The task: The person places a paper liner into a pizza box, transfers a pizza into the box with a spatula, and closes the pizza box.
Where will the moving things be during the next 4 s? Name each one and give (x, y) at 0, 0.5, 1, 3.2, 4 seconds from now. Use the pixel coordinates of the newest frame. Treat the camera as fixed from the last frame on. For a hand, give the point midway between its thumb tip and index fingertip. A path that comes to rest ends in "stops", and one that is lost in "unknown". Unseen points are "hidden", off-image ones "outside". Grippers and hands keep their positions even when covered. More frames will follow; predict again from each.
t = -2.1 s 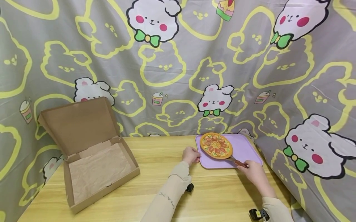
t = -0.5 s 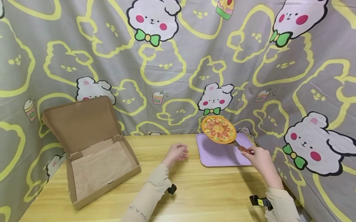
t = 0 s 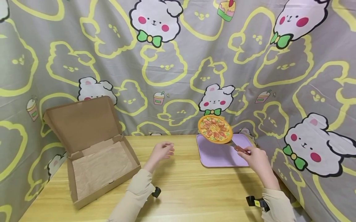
round toy pizza: (215, 129) (203, 132) (190, 134) (146, 137) (128, 140)
metal spatula with wooden handle: (233, 144) (221, 146) (208, 148) (168, 147) (153, 149)
left hand: (173, 145) (150, 143) (127, 142) (64, 161) (66, 166)
right hand: (242, 155) (231, 156) (217, 156) (176, 155) (161, 156)

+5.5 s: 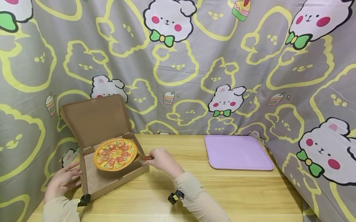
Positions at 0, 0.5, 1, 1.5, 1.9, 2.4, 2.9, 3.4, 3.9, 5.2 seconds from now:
round toy pizza: (115, 154) (112, 160) (113, 163) (113, 163) (113, 162) (113, 159) (112, 159) (109, 159) (110, 159) (113, 160)
metal spatula with wooden handle: (140, 158) (136, 161) (136, 163) (135, 163) (135, 160) (133, 153) (132, 151) (131, 150) (130, 150) (140, 157)
right hand: (147, 163) (142, 167) (141, 167) (141, 166) (140, 163) (138, 153) (134, 150) (130, 150) (131, 146) (151, 150)

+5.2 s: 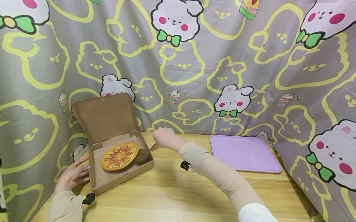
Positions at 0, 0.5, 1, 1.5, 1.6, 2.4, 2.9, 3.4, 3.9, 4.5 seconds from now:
metal spatula with wooden handle: (145, 154) (150, 153) (158, 151) (164, 149) (165, 149) (180, 143) (198, 141) (217, 142) (233, 149) (242, 154)
right hand: (156, 147) (161, 145) (172, 146) (181, 148) (182, 148) (199, 149) (219, 150) (239, 153) (254, 161) (263, 167)

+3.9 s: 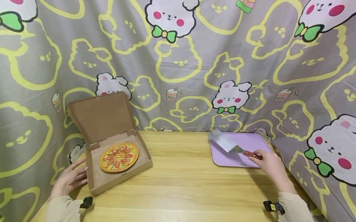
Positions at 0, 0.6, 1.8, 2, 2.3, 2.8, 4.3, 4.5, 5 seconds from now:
metal spatula with wooden handle: (232, 146) (241, 152) (243, 153) stops
left hand: (85, 164) (84, 164) (84, 165) (83, 164) (84, 164) (84, 164) (82, 161) (80, 158) unknown
right hand: (253, 157) (262, 163) (262, 157) (262, 153) (257, 147) (235, 142) (184, 140) (177, 143) (163, 149)

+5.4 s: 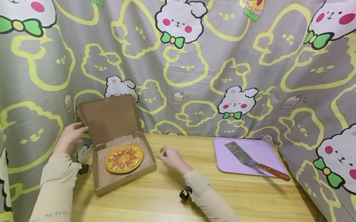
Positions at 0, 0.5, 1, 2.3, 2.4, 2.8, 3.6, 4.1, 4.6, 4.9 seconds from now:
round toy pizza: (125, 159) (125, 159) (125, 159) (143, 158) (145, 158) (153, 158) (173, 157) stops
brown cardboard pizza box: (117, 142) (117, 142) (117, 142) (138, 140) (140, 141) (148, 140) (171, 139) stops
left hand: (81, 125) (79, 117) (81, 117) (102, 113) (104, 113) (114, 113) (140, 112) (144, 112) stops
right hand: (158, 155) (152, 156) (152, 158) (171, 160) (173, 161) (182, 162) (201, 164) (203, 161) (203, 138) (203, 124)

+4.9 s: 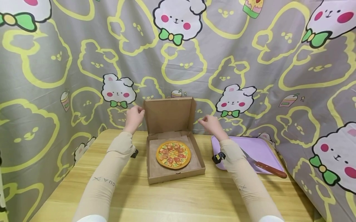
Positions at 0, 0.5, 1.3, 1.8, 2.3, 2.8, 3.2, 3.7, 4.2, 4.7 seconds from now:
brown cardboard pizza box: (171, 138) (171, 138) (171, 136) (171, 137) (172, 138) (172, 140) (172, 139) (173, 135) (174, 139) (174, 145)
left hand: (142, 110) (142, 110) (142, 108) (142, 106) (142, 115) (143, 117) (144, 115) (145, 110) (145, 119) (145, 133)
right hand: (201, 122) (196, 110) (197, 107) (196, 105) (196, 113) (196, 116) (197, 114) (199, 113) (201, 123) (202, 137)

